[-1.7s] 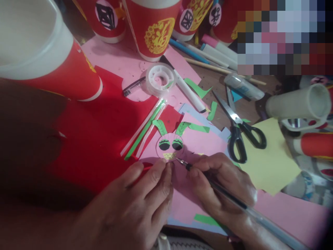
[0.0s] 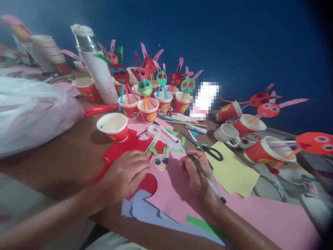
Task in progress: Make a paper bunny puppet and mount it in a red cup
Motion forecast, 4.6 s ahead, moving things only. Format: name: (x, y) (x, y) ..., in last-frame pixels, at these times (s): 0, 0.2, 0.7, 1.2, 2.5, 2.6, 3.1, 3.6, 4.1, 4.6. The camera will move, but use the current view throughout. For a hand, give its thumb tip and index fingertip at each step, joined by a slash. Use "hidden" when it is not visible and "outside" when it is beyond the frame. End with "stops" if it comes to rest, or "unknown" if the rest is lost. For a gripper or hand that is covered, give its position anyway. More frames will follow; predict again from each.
black and clear pen: (205, 177) (209, 181) (192, 165) (178, 157) stops
left hand: (147, 168)/(153, 168) (149, 154)/(154, 152) (157, 144)/(158, 146) (154, 152)/(159, 152) (162, 151)/(159, 158) (162, 153)/(159, 159) (158, 151)/(157, 155) (158, 148)/(157, 152) (160, 152)/(160, 157) (161, 146)/(164, 150)
right hand: (187, 157)/(188, 155) (189, 156)/(186, 153) (196, 155)/(184, 148) (201, 157)/(188, 151) (172, 170)/(169, 170) (174, 171)/(170, 170) (178, 174)/(172, 169) (185, 178)/(178, 170) (191, 181)/(180, 167) (174, 155)/(173, 159)

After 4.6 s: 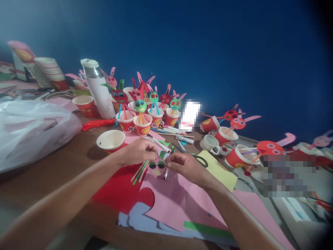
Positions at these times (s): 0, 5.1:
pink paper bunny face with green ears: (157, 167) (160, 159)

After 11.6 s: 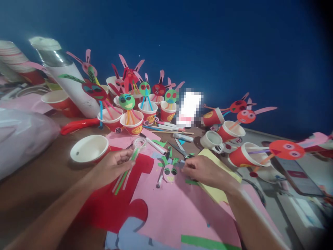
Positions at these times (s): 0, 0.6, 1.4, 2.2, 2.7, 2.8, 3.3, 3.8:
pink paper bunny face with green ears: (170, 174) (170, 174) (159, 177) (156, 162) (158, 159) (159, 159) (157, 162) (163, 160)
left hand: (137, 161)/(137, 157) (135, 166)/(134, 154) (156, 174)/(153, 173) (150, 161)/(147, 167) (150, 159)/(145, 166) (148, 159)/(144, 167) (148, 162)/(146, 163) (141, 164)/(141, 168)
right hand: (183, 168)/(194, 177) (180, 159)/(179, 160) (175, 166)/(177, 171) (162, 162)/(169, 170) (164, 159)/(170, 170) (164, 159)/(170, 170) (160, 164)/(165, 173) (167, 167)/(166, 172)

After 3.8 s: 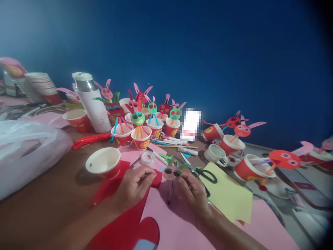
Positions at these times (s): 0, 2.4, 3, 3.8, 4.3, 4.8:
pink paper bunny face with green ears: (172, 173) (174, 166) (168, 172) (166, 179) (168, 177) (167, 175)
left hand: (154, 174)/(154, 179) (161, 170)/(159, 162) (162, 167)/(160, 168) (163, 175)/(159, 178) (161, 175)/(158, 180) (161, 175)/(157, 179)
right hand: (178, 179)/(177, 185) (182, 170)/(183, 181) (176, 174)/(179, 186) (174, 178)/(177, 188) (176, 176)/(179, 186) (179, 172)/(181, 184)

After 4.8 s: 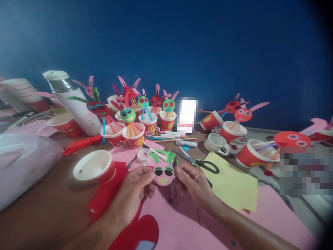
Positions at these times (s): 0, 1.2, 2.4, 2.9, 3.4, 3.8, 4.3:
pink paper bunny face with green ears: (163, 174) (187, 155) (186, 162) stops
left hand: (156, 174)/(152, 179) (147, 166)/(145, 185) unknown
right hand: (175, 168)/(178, 181) (195, 153)/(197, 159) unknown

